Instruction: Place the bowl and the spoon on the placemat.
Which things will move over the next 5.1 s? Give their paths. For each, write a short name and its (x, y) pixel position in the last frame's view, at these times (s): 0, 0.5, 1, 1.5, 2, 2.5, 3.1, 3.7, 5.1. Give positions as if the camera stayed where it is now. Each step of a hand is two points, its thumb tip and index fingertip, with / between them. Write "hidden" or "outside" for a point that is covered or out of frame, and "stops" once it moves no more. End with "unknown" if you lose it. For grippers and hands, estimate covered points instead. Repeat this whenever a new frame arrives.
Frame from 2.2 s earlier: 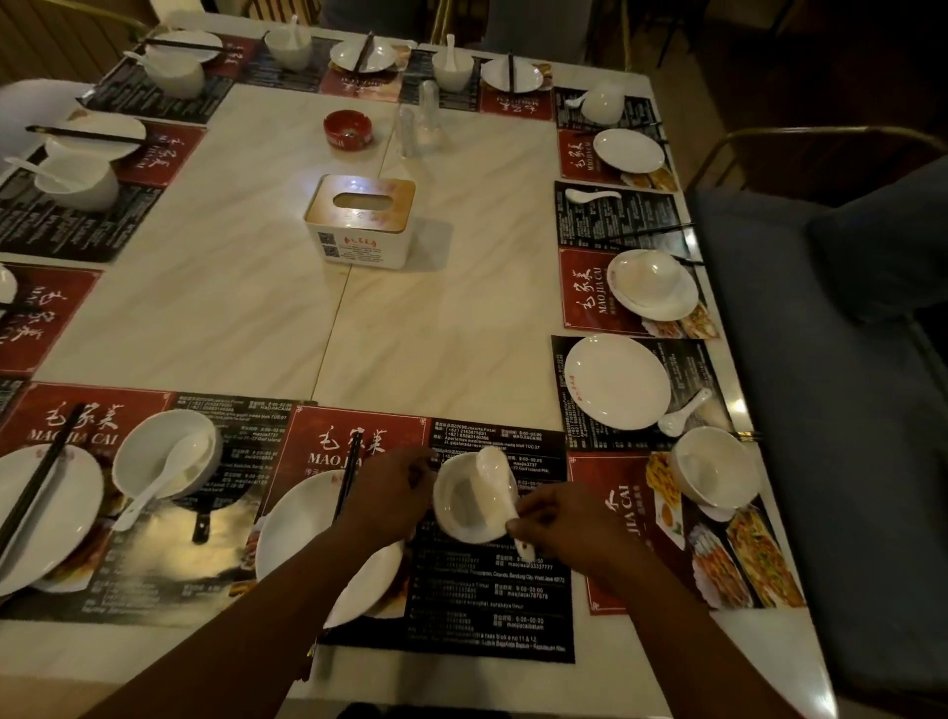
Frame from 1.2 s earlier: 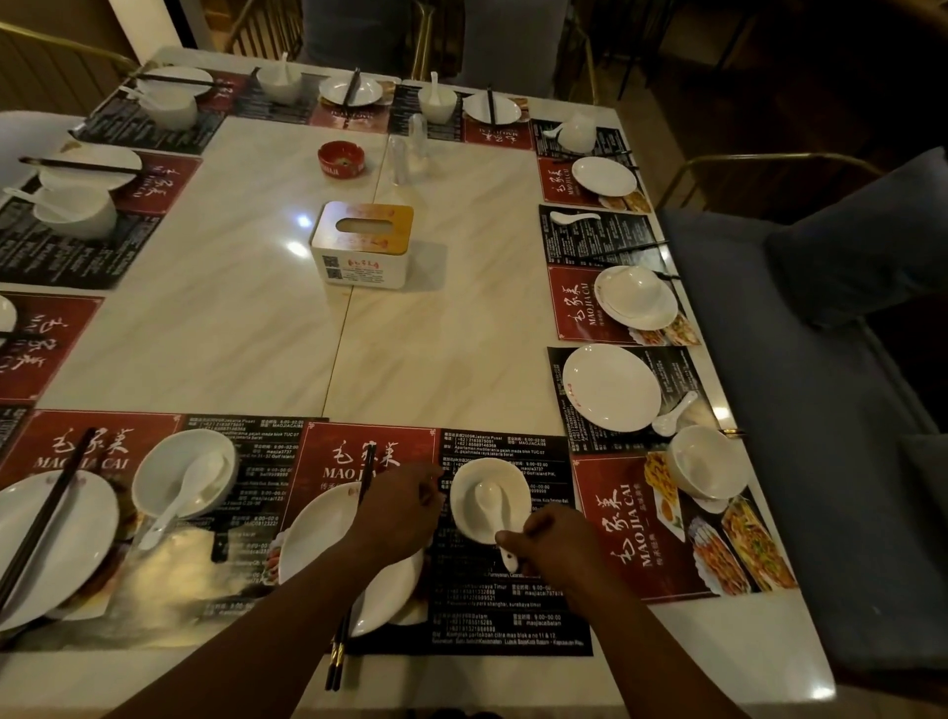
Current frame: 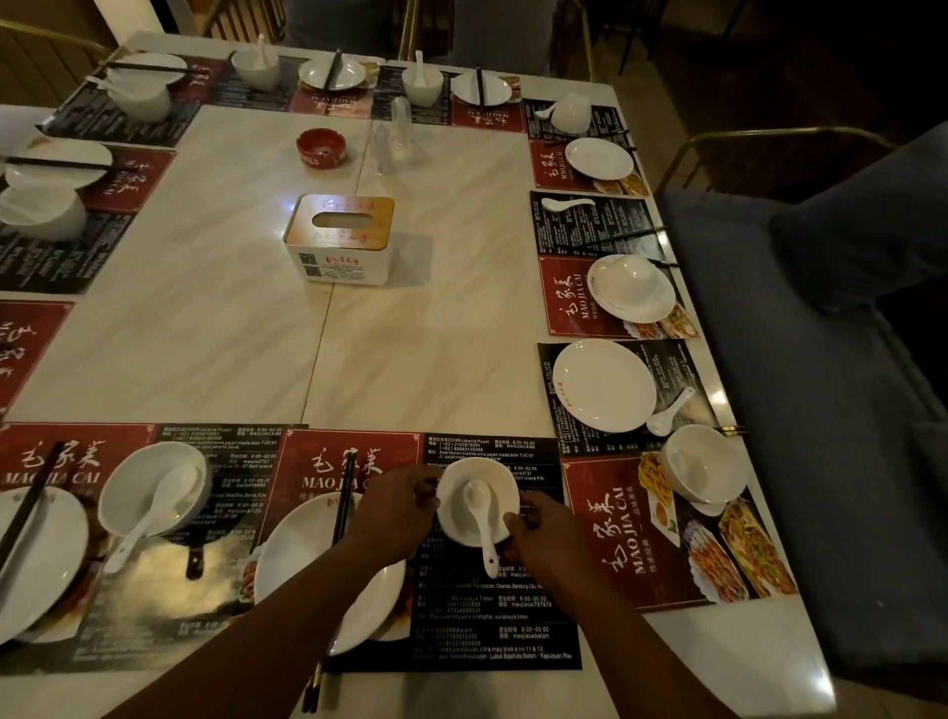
small white bowl: (477, 501) (475, 503) (476, 504) (476, 503) (455, 508) stops
left hand: (436, 499)/(451, 471) (432, 502)/(446, 473) (430, 506)/(445, 479) (436, 497)/(443, 476) (563, 480)/(567, 460) (668, 539)/(625, 488) (682, 531)/(617, 506) (696, 548)/(622, 545) (691, 543)/(655, 530)
right hand: (505, 520)/(506, 499) (501, 523)/(505, 505) (483, 566)/(500, 533) (507, 549)/(508, 530) (698, 463)/(698, 460) (739, 437)/(723, 422) (681, 387)/(661, 370) (673, 394)/(645, 380) (697, 448)/(681, 446)

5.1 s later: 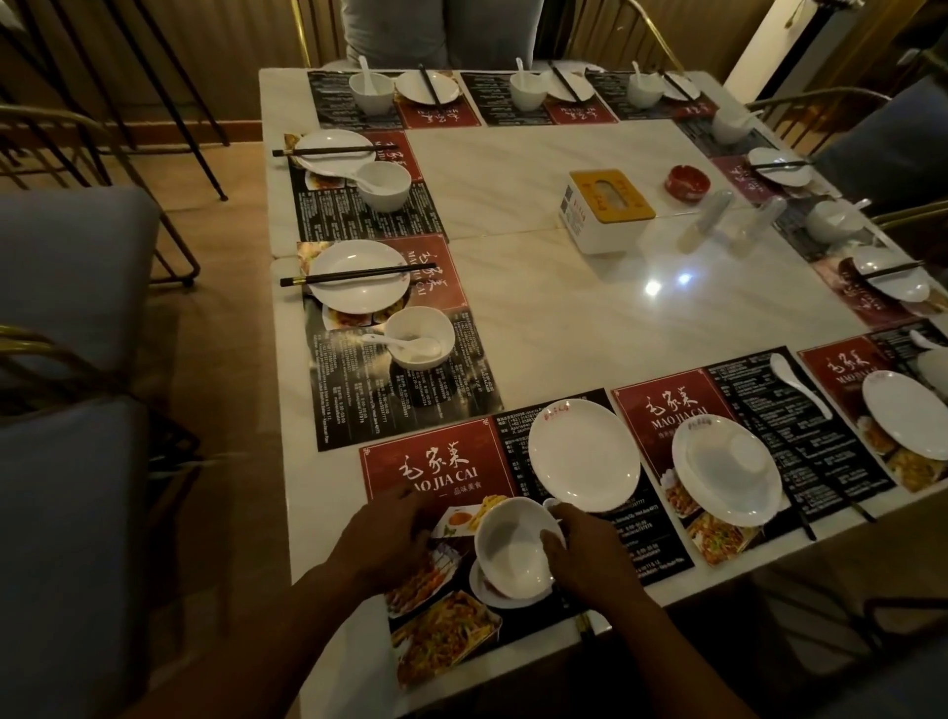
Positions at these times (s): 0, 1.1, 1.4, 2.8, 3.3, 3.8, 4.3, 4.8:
small white bowl: (518, 546) (459, 439) (467, 433) (462, 437) (462, 437) (462, 437) (464, 435) (569, 432)
white plate with red lettering: (584, 454) (584, 454) (582, 459) (477, 558) (466, 551) stops
left hand: (436, 524)/(442, 493) (432, 447)/(433, 411) (467, 441)/(464, 422) (423, 559)/(417, 546) (414, 560)/(402, 547) (419, 562)/(408, 555) (421, 497)/(422, 485) (430, 503)/(419, 497)
right hand: (542, 533)/(538, 515) (489, 432)/(486, 423) (560, 410)/(554, 408) (532, 523)/(522, 508) (518, 512)/(512, 506) (513, 493)/(514, 494) (500, 432)/(497, 440) (602, 435)/(597, 445)

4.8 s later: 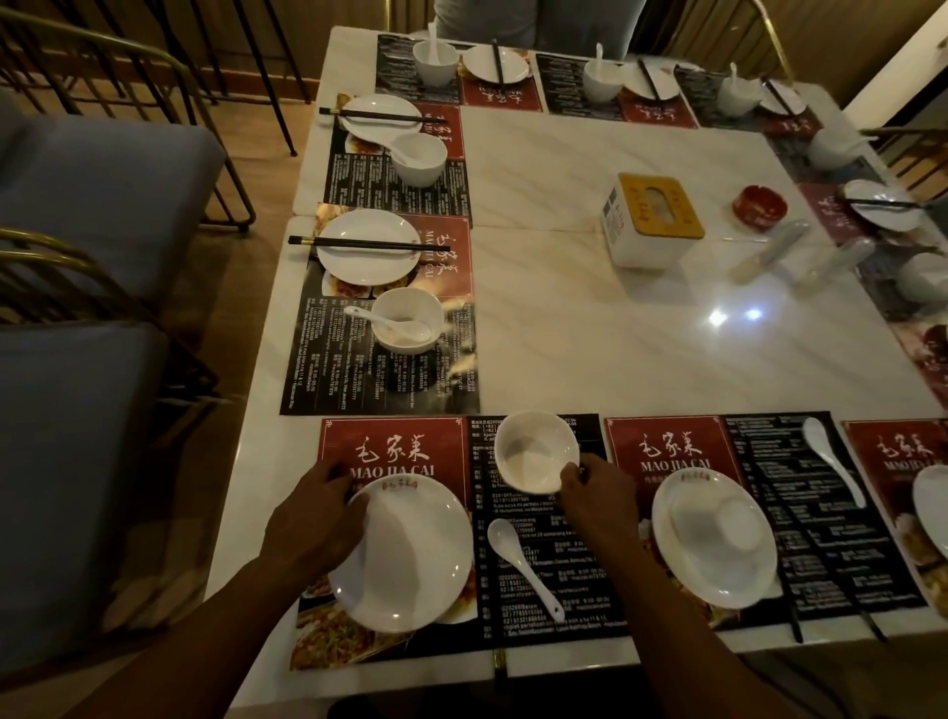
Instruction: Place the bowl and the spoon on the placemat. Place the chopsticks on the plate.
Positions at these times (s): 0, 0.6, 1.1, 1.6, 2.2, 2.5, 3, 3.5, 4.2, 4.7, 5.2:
small white bowl: (536, 452) (549, 464) stops
white soup spoon: (523, 565) (523, 565) (523, 565) (523, 565) (496, 544) (520, 560) (568, 480) (546, 468) (553, 487) stops
black chopstick: (483, 571) (483, 571) (483, 571) (483, 571) (483, 571) (483, 571) (483, 571) (483, 571) (483, 571) (483, 560) (442, 554)
left hand: (370, 492)/(365, 483) (387, 495)/(368, 481) (385, 498)/(372, 481) (340, 522)/(346, 526) (343, 524)/(345, 512) (357, 492)/(362, 493) (449, 467)/(453, 449) (419, 478)/(416, 454) (411, 506)/(409, 477) (423, 522)/(423, 494) (441, 523)/(440, 513)
right hand: (571, 464)/(565, 473) (584, 478)/(577, 482) (587, 470)/(588, 468) (464, 546)/(472, 545) (498, 549)/(496, 547) (533, 581)/(530, 571) (564, 504)/(579, 492) (547, 478)/(562, 470) (503, 579)/(499, 590) (505, 580)/(506, 586) (449, 563)/(453, 562)

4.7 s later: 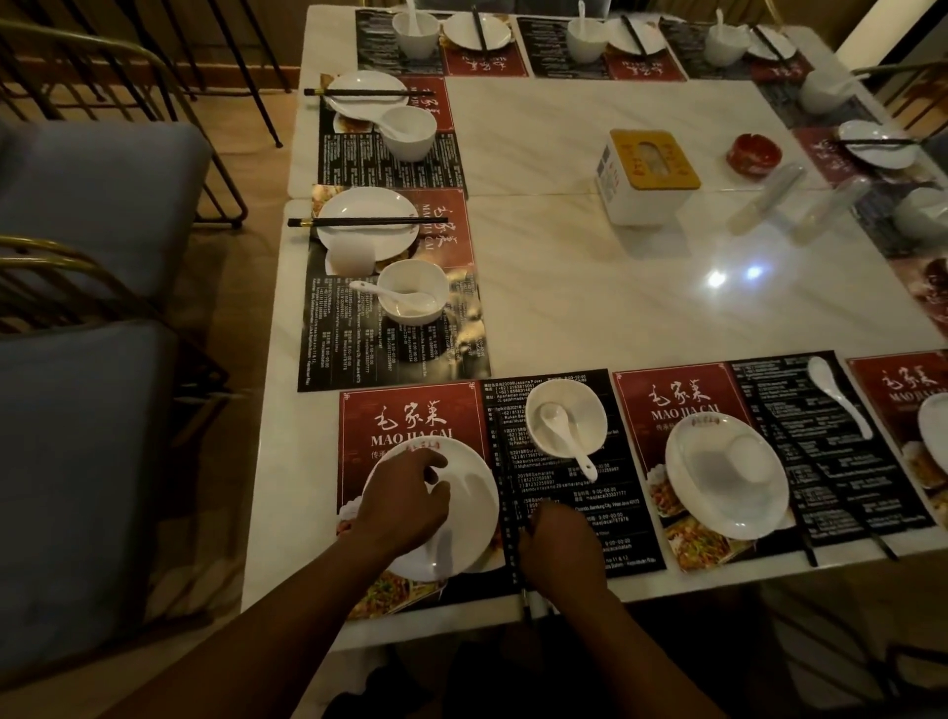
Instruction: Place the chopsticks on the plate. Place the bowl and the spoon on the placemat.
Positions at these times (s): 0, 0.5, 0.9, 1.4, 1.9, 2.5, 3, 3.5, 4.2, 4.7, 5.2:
black chopstick: (507, 511) (453, 514) (400, 517) (402, 510) (408, 512) (418, 512) (420, 515) (422, 515) (429, 493) stops
black chopstick: (515, 511) (515, 511) (509, 509) (441, 512) (437, 513) (437, 513) (436, 514) (434, 514) (435, 492) stops
left hand: (446, 480)/(444, 454) (464, 478)/(462, 471) (424, 493)/(425, 484) (423, 488)/(423, 486) (424, 489)/(426, 483) (427, 491)/(429, 483) (415, 472)/(412, 466) (384, 487)/(379, 455) (373, 495)/(375, 466) (379, 459)/(380, 450) (515, 421)/(519, 404)
right hand: (528, 530)/(530, 534) (475, 515)/(479, 514) (512, 531)/(513, 531) (442, 519)/(447, 504) (447, 526)/(443, 516) (449, 524)/(441, 513) (427, 529)/(443, 511) (424, 529)/(444, 511) (499, 510)/(495, 500) (580, 504)/(575, 504) (597, 409)/(590, 393)

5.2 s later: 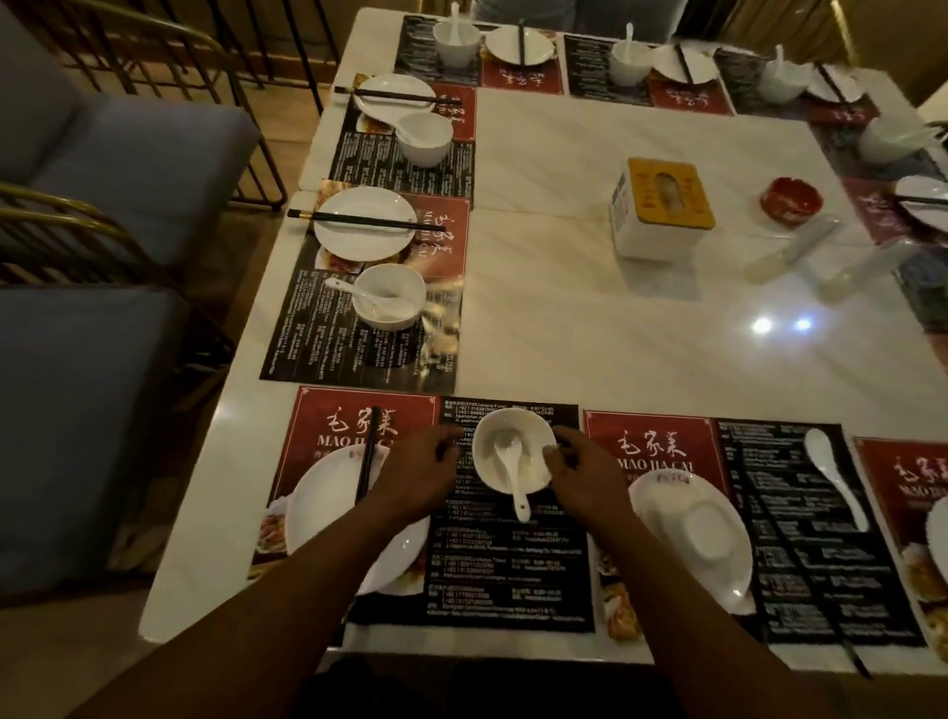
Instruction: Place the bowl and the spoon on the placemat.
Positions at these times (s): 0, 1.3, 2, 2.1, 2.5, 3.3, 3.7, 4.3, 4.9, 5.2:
small white bowl: (514, 451) (499, 465) (498, 465) (499, 464) (499, 464) (473, 463) stops
white soup spoon: (514, 473) (514, 473) (514, 473) (514, 473) (497, 492) stops
small white bowl: (696, 532) (696, 532) (696, 532) (696, 532) (696, 532) (696, 532) (696, 532) (701, 535) (757, 485) (778, 455)
left hand: (456, 445)/(467, 428) (442, 474)/(457, 450) (445, 482)/(466, 454) (446, 481)/(466, 454) (444, 474)/(463, 446) (562, 451)/(578, 431) (677, 475)/(678, 460) (739, 577)/(707, 487) (788, 483)/(744, 461) (787, 441)/(767, 444)
right hand: (548, 447)/(548, 428) (535, 464)/(527, 443) (540, 466)/(543, 459) (529, 490)/(543, 482) (503, 523)/(530, 496) (707, 514)/(710, 501) (801, 519)/(795, 510) (755, 533)/(738, 508) (792, 556)/(782, 450) (787, 499)/(799, 405)

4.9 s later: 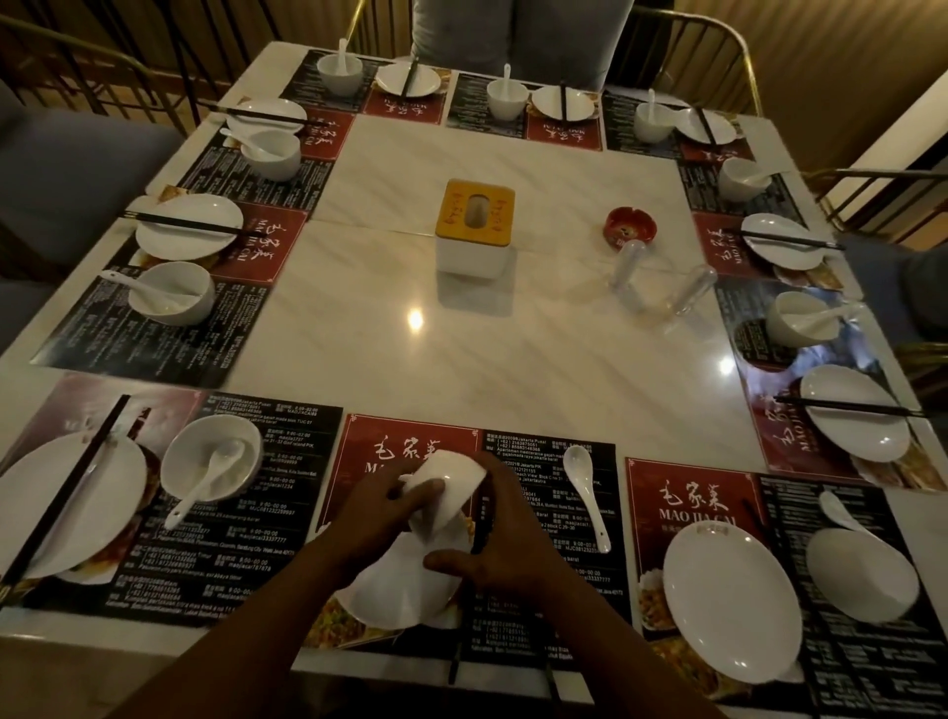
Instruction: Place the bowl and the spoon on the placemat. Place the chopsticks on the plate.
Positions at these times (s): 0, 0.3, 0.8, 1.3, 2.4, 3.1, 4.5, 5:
small white bowl: (443, 488) (470, 459) (459, 418) (449, 419) (457, 420) stops
black chopstick: (462, 630) (462, 630) (462, 630) (462, 630) (462, 630) (469, 594) (396, 556) (399, 558)
black chopstick: (548, 660) (548, 660) (548, 660) (548, 660) (548, 660) (548, 660) (471, 570) (443, 594)
left hand: (444, 483)/(439, 464) (454, 442)/(466, 449) (390, 463)/(380, 438) (363, 484)/(362, 476) (343, 519)/(356, 488) (461, 531)/(458, 525) (402, 498)/(398, 505) (404, 502)/(402, 507)
right hand: (427, 557)/(471, 454) (444, 500)/(493, 410) (437, 459)/(467, 375) (435, 460)/(457, 379) (470, 547)/(468, 538) (461, 581)/(458, 566) (467, 577)/(472, 588) (440, 618)/(445, 612)

